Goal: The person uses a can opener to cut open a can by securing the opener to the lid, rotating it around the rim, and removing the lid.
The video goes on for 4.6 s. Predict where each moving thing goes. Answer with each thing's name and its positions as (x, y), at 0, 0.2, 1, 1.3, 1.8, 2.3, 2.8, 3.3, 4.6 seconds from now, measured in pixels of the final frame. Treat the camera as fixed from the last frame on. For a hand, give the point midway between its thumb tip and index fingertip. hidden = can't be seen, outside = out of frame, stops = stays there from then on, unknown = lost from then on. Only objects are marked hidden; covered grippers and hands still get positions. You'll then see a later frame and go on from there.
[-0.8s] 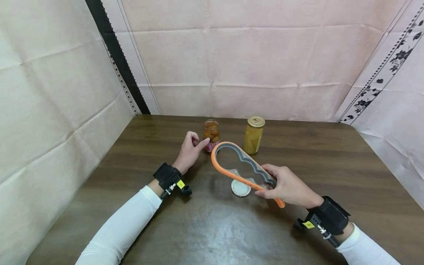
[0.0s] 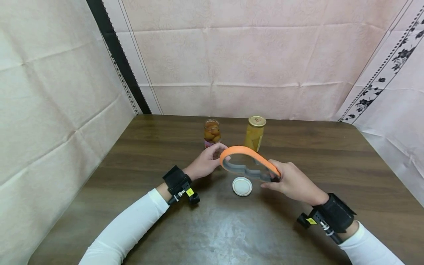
orange and gray jar opener: (250, 163) (252, 170) (253, 173) (253, 175) (255, 175) (257, 175) (256, 177) stops
yellow jar with gold lid: (255, 134) (255, 134) (255, 134) (255, 134) (255, 134) (255, 134) (255, 134) (255, 135) (246, 141)
left hand: (228, 156) (230, 156) (235, 157) (237, 152) (245, 141) (253, 137) (258, 137) (259, 137) (251, 146)
right hand: (263, 182) (264, 177) (272, 177) (274, 176) (278, 173) (280, 172) (276, 174) (275, 175) (274, 178)

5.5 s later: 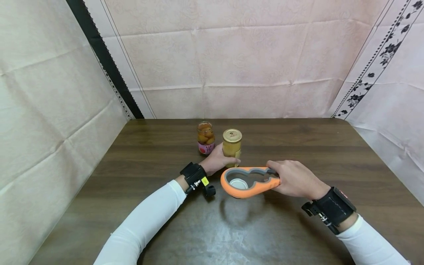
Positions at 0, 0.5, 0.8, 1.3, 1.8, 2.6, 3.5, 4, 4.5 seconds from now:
orange and gray jar opener: (249, 181) (251, 179) (251, 180) (251, 180) (250, 182) (247, 183) (234, 178) (224, 178) (213, 176)
yellow jar with gold lid: (232, 148) (225, 152) (221, 156) (216, 161) (214, 167) (210, 175) hidden hidden (215, 186)
left hand: (237, 154) (230, 159) (227, 162) (224, 168) (222, 174) (220, 186) unknown
right hand: (268, 179) (269, 178) (269, 179) (269, 179) (266, 179) (264, 177) (253, 171) (244, 169) (235, 165)

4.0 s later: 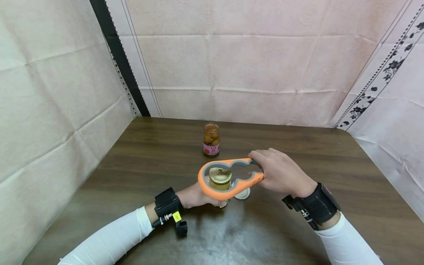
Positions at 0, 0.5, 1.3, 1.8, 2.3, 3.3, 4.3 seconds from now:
orange and gray jar opener: (229, 177) (218, 175) (214, 178) (213, 179) (213, 178) (212, 173) (212, 172)
right hand: (249, 171) (240, 166) (237, 168) (233, 165) (235, 168) (238, 173) (244, 177)

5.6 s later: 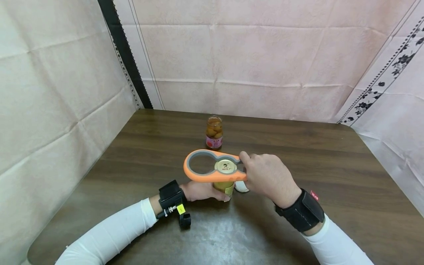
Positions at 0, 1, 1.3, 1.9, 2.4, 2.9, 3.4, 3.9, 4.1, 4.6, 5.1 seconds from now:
left hand: (234, 186) (234, 186) (233, 180) (232, 180) (233, 179) (232, 179) (232, 178) (232, 178) (231, 178) (233, 178) (236, 175)

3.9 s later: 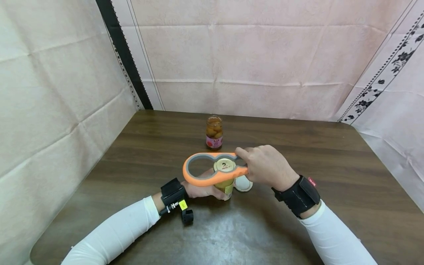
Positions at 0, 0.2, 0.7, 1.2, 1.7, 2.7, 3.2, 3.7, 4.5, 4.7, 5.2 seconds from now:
right hand: (245, 160) (245, 159) (246, 159) (247, 160) (246, 161) (246, 160) (241, 158) (238, 157) (236, 155) stops

